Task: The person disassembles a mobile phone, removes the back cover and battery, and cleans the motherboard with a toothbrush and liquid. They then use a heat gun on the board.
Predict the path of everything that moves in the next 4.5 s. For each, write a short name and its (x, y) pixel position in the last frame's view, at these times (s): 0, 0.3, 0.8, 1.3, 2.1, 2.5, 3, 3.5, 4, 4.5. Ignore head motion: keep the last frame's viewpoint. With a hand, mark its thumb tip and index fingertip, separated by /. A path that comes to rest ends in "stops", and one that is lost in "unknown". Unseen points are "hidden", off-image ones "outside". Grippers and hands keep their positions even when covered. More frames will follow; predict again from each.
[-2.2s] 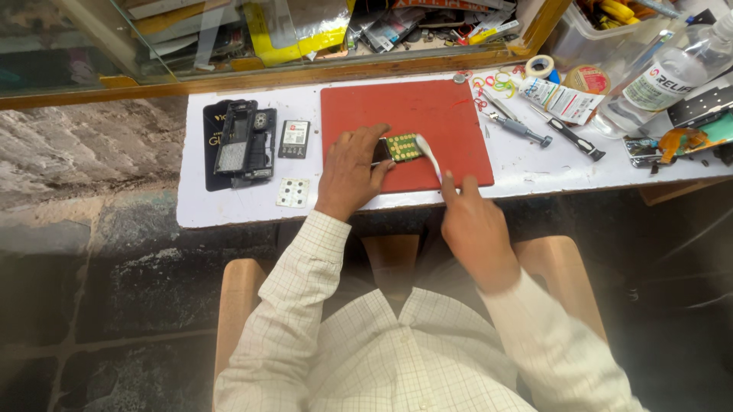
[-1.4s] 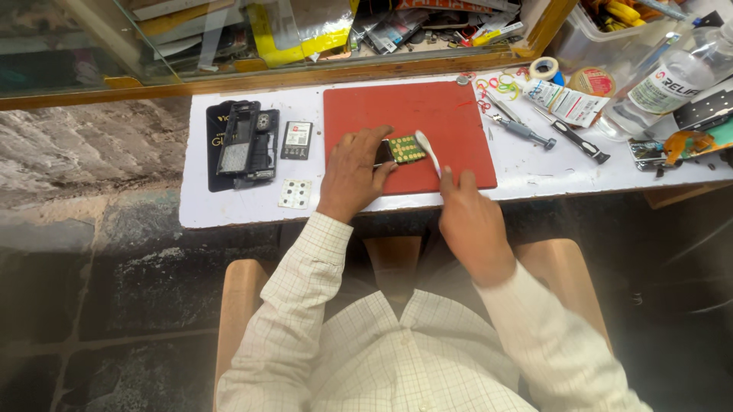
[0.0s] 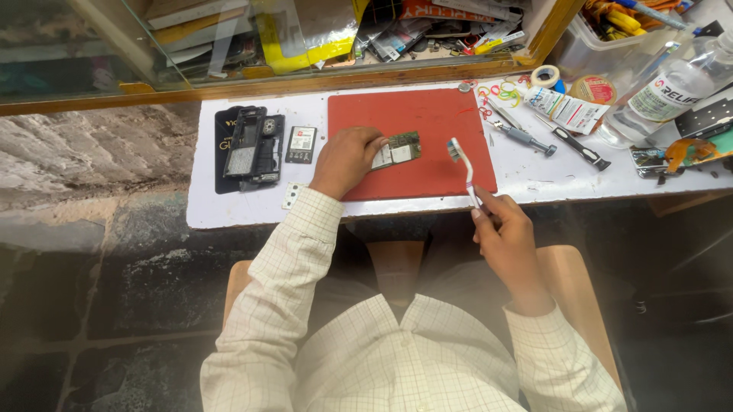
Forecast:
white and purple toothbrush: (470, 182) (455, 177) (422, 155) (425, 172) (470, 117) (493, 128) stops
clear spray bottle: (662, 97) (662, 97) (662, 97) (662, 97) (662, 97) (662, 97) (652, 95) (558, 158) (447, 233) (458, 230)
left hand: (386, 139)/(381, 141) (393, 151)/(386, 137) (400, 160)/(398, 141) (398, 161)/(397, 140) (396, 164)/(381, 129) (388, 169)/(375, 140) (389, 168)/(379, 127) (392, 170)/(381, 128) (390, 175)/(379, 132) (392, 176)/(377, 133)
right hand: (474, 212)/(472, 190) (463, 203)/(463, 181) (439, 187)/(434, 164) (442, 201)/(435, 175) (476, 140)/(477, 124) (691, 56)/(694, 46) (704, 35)/(685, 33) unknown

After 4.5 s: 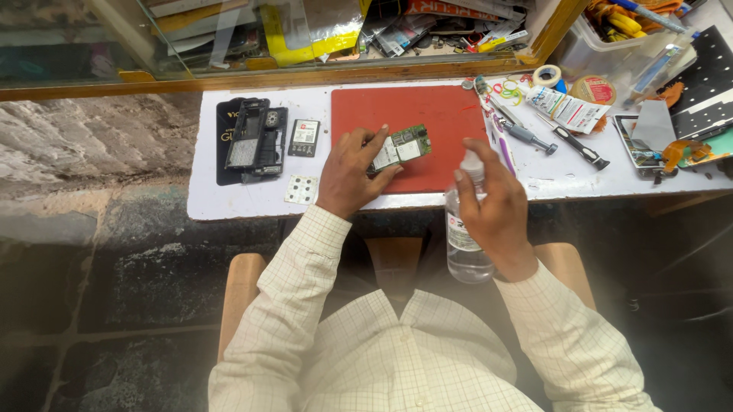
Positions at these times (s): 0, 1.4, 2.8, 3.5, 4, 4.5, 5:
white and purple toothbrush: (496, 126) (496, 126) (496, 121) (495, 120) (508, 110) (438, 178) (433, 190)
clear spray bottle: (467, 224) (723, 181) (675, 133) stops
left hand: (398, 171)/(385, 128) (397, 171)/(390, 135) (395, 165)/(393, 147) (408, 165)/(399, 135) (407, 165)/(405, 146) stops
right hand: (459, 171)/(469, 142) outside (491, 147)/(506, 127) (494, 145)/(504, 127) (512, 142)/(517, 122) (455, 223)/(451, 199) (446, 226)/(440, 198)

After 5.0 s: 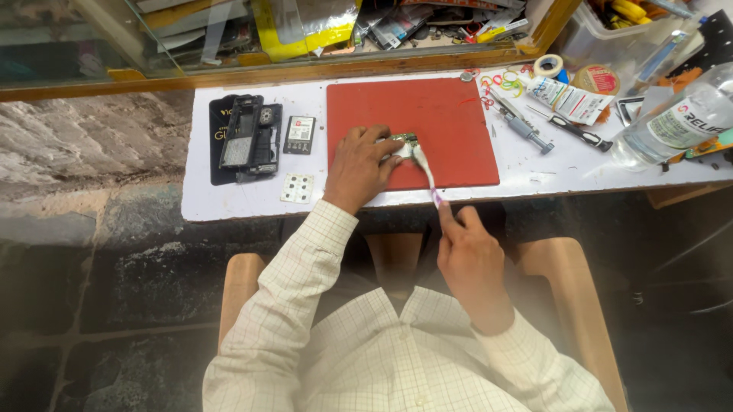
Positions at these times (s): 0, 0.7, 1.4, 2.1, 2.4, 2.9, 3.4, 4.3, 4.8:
phone circuit board: (400, 145) (396, 147) (391, 149) (394, 148) (398, 149) (400, 148) (396, 147) (395, 121) (390, 104)
white and purple toothbrush: (432, 187) (431, 182) (418, 169) (400, 162) (428, 184) (425, 160) (430, 185) (424, 132) (428, 128)
left hand: (401, 160)/(400, 145) (396, 162)/(399, 146) (395, 162)/(382, 134) (390, 162)/(382, 117) (383, 161)/(399, 137) (386, 159)/(400, 142) (384, 160)/(398, 144) (385, 134)/(398, 116) (379, 123)/(394, 100)
right hand: (445, 224)/(439, 196) (443, 218)/(436, 189) (434, 210)/(426, 186) (418, 211)/(410, 185) (446, 229)/(439, 204) (440, 214)/(436, 188) (442, 223)/(436, 193) (439, 192)/(433, 161) (440, 179)/(433, 140)

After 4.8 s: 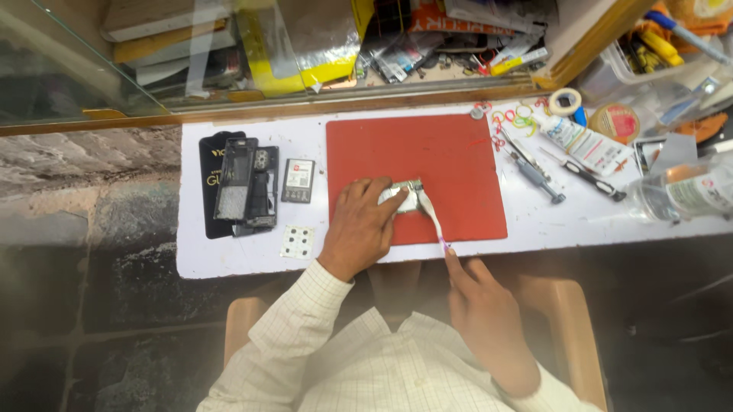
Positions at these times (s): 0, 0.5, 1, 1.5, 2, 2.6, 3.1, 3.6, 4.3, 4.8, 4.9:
white and purple toothbrush: (440, 230) (433, 219) (429, 228) (441, 226) (468, 229) (477, 236) (439, 217) (436, 222) (438, 229) (437, 242) (464, 245)
left hand: (387, 215)/(404, 193) (389, 214)/(404, 191) (388, 215)/(403, 193) (386, 217)/(402, 194) (394, 221)/(399, 197) (389, 181)/(398, 178) (404, 211)/(403, 170) (401, 211)/(392, 164) stops
right hand: (450, 275)/(444, 235) (449, 275)/(445, 236) (450, 290)/(445, 248) (451, 282)/(448, 244) (486, 277)/(479, 245) (488, 281)/(484, 250) (453, 260)/(449, 231) (449, 270)/(444, 237) (447, 282)/(442, 247) (451, 284)/(447, 253) (482, 282)/(479, 258)

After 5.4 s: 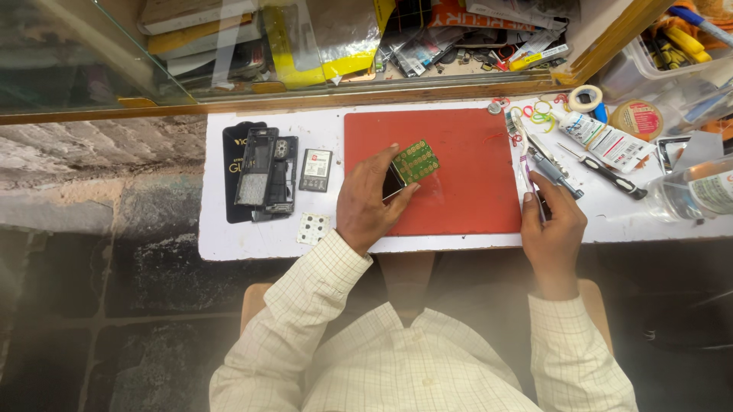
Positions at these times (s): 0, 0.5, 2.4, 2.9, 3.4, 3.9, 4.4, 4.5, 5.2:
phone circuit board: (409, 167) (412, 167) (420, 183) (423, 183) (422, 185) (418, 183) stops
white and purple toothbrush: (526, 167) (523, 164) hidden hidden (718, 281) (473, 277) (425, 199) (426, 201) (456, 224)
left hand: (416, 187)/(395, 146) (417, 187)/(400, 147) (416, 199)/(413, 167) (419, 198)/(416, 167) (418, 203)/(415, 178) (407, 200)/(409, 165) (406, 202)/(404, 156) stops

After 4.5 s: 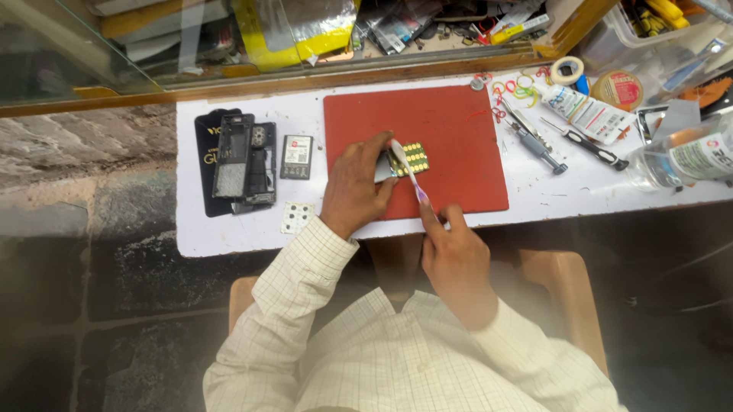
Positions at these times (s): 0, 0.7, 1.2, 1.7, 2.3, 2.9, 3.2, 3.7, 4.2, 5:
white and purple toothbrush: (413, 179) (446, 201) (441, 185) (433, 175) (419, 204) (507, 161) (462, 179) (445, 198) (433, 173) (445, 187)
left hand: (393, 182)/(389, 132) (393, 179)/(393, 135) (393, 180)/(392, 133) (393, 180)/(388, 125) (394, 181)/(387, 124) (393, 181)/(389, 126) (392, 179)/(405, 147) (395, 178)/(409, 164) stops
right hand: (434, 237)/(424, 203) (461, 245)/(450, 215) (454, 232)/(445, 203) (443, 228)/(435, 196) (436, 252)/(428, 214) (507, 203)/(503, 179) (477, 223)/(473, 198) (457, 236)/(448, 208) (450, 229)/(443, 200) (459, 226)/(455, 199)

